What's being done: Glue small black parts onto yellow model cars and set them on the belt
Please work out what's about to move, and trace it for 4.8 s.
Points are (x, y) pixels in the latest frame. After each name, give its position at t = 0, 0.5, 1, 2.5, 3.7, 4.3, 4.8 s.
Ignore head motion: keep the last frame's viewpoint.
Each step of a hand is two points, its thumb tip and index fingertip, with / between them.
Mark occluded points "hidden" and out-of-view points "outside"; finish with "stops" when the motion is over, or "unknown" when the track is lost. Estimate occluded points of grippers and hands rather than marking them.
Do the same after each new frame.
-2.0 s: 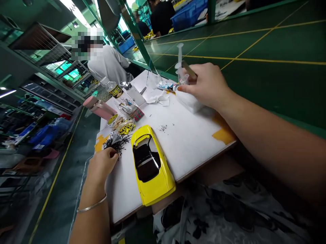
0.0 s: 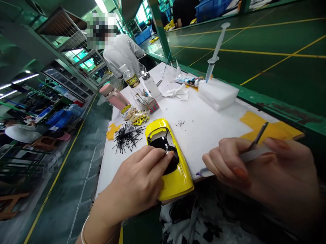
clear glue syringe with purple tip: (250, 157) (226, 166) (206, 175) (212, 157) hidden (212, 126) (210, 127)
metal tweezers: (253, 145) (229, 156) (206, 166) (207, 154) hidden (214, 120) (212, 122)
thin black plastic rod: (166, 144) (165, 145) (131, 127) (125, 127) (126, 127) (131, 127) (130, 127)
left hand: (159, 169)/(173, 155) (163, 170)/(173, 151) (145, 136)/(147, 128) (137, 135)/(140, 128) (138, 136)/(140, 128) (141, 138)/(143, 127) (141, 138)/(143, 127)

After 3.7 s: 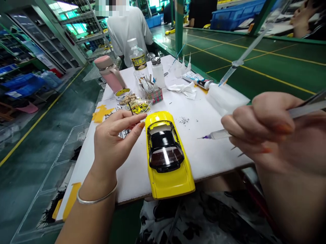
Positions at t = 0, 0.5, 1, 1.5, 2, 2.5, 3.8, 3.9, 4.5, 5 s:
clear glue syringe with purple tip: hidden (224, 130) (222, 131) (282, 114) (252, 74) (256, 80) stops
metal tweezers: hidden (239, 122) (238, 123) (305, 105) (263, 77) hidden (196, 178) (196, 177) (205, 176) (194, 176)
left hand: (142, 124)/(149, 114) (144, 127)/(152, 114) (143, 127)/(152, 114) (142, 126)/(149, 113) (134, 119)/(131, 115) (153, 166)/(161, 169) (139, 162)/(132, 144) (145, 165)/(135, 141) (154, 165)/(147, 136) (155, 166)/(147, 136)

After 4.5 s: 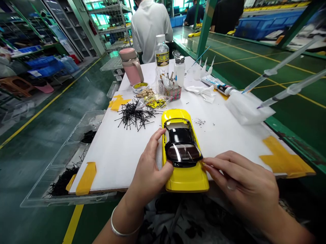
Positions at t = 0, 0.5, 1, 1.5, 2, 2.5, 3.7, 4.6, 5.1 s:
metal tweezers: (224, 178) (210, 176) (273, 144) (270, 123) (232, 112) (232, 114) stops
left hand: (169, 159)/(165, 130) (169, 160)/(165, 130) (166, 149)/(157, 128) (172, 156)/(162, 132) (170, 160)/(162, 133) (173, 156)/(162, 133) (172, 157)/(163, 135) (173, 156)/(164, 134) (169, 159)/(162, 134)
right hand: (209, 164)/(203, 162) (203, 166)/(193, 165) (257, 130)/(233, 135) (236, 128)/(234, 127) (213, 119)/(212, 119) (213, 119)/(211, 121) (211, 118)/(209, 120) (210, 120)/(209, 122) (211, 121)/(209, 122)

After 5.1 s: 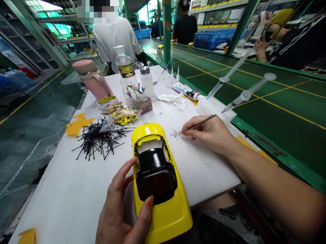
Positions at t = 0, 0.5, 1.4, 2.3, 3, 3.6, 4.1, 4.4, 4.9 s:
metal tweezers: (199, 124) (199, 124) (198, 124) (216, 205) (214, 208) (208, 179) (205, 199) (207, 201) (208, 201)
right hand: (183, 133)/(182, 133) (183, 133)/(181, 133) (183, 133)/(181, 134) (195, 182)/(181, 183) (192, 184)/(180, 185) (193, 161)/(180, 161) (188, 168)/(178, 166) stops

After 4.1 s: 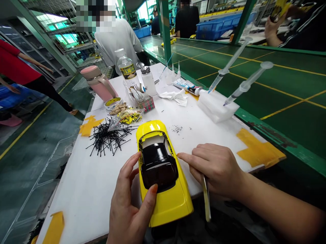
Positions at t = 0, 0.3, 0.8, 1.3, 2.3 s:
metal tweezers: (205, 188) (206, 190) (208, 190) (208, 187) (238, 165)
right hand: (189, 160)/(179, 159) (190, 161)/(179, 158) (190, 161)/(179, 157) (190, 160)/(177, 157) (198, 152)/(183, 145)

